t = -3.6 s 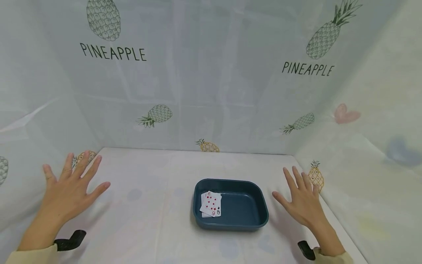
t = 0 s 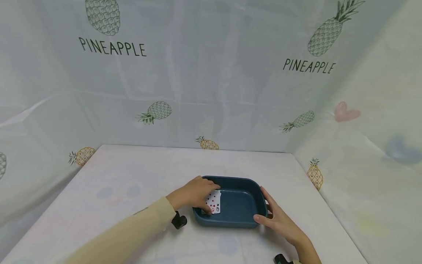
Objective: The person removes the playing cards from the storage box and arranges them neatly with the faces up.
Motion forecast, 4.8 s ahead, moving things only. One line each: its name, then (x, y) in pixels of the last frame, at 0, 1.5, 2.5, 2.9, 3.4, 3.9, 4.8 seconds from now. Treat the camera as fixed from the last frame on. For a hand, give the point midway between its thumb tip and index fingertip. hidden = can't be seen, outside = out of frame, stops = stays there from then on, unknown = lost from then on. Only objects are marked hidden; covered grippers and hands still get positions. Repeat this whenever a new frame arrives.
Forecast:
red diamonds number card: (212, 202) (202, 174) (175, 182) stops
left hand: (217, 204) (208, 177) (179, 184) (179, 185) (180, 186) (180, 188) (194, 175)

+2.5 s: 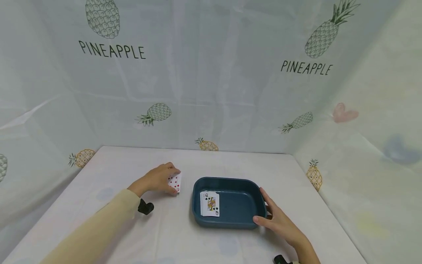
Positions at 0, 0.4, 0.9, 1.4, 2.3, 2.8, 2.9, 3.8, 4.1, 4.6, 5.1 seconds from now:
left hand: (178, 185) (179, 186) (179, 187) (179, 189) (193, 176) (212, 188) (214, 191) (218, 206) (216, 207) (218, 206) (221, 203)

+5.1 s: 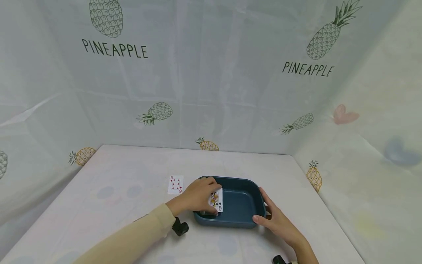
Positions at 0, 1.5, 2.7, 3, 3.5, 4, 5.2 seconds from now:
queen of spades card: (216, 199) (167, 178) (162, 183) stops
left hand: (221, 202) (170, 180) (164, 187) (164, 188) (164, 187) (164, 187) (201, 181)

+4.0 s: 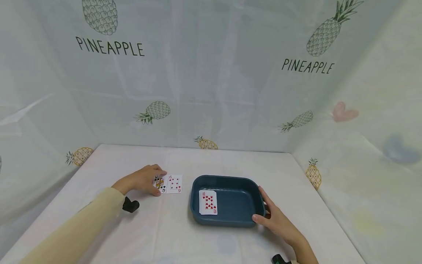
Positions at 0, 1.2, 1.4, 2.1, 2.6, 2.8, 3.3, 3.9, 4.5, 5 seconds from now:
ten of hearts card: (209, 202) (209, 202) (209, 202) (209, 202) (211, 202) (211, 203) (214, 201) (214, 197) (210, 186) (188, 176)
left hand: (162, 187) (200, 181) (208, 187) (216, 200) (217, 205) (216, 205) (219, 203) (220, 201) (216, 189) (193, 179)

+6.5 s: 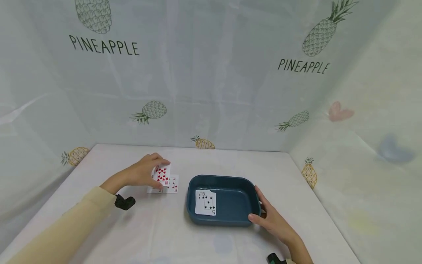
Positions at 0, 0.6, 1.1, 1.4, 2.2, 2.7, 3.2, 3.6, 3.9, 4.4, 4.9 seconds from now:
ten of hearts card: (162, 175) (151, 177) (141, 183) stops
left hand: (165, 178) (152, 179) (144, 184) (143, 186) (142, 187) (143, 187) (156, 177) (177, 176) (190, 182) (211, 193) (216, 201)

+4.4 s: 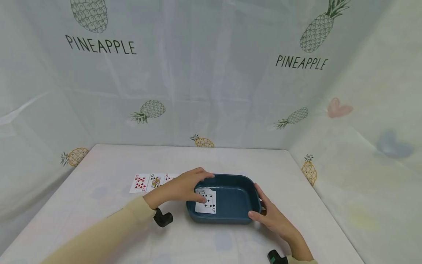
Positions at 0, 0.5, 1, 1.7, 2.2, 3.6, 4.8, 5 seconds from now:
five of spades card: (208, 202) (208, 202) (209, 201) (210, 201) (211, 198) (201, 182) (153, 172) (145, 174)
left hand: (210, 191) (215, 199) (213, 202) (213, 204) (215, 201) (205, 184) (155, 175) (145, 177)

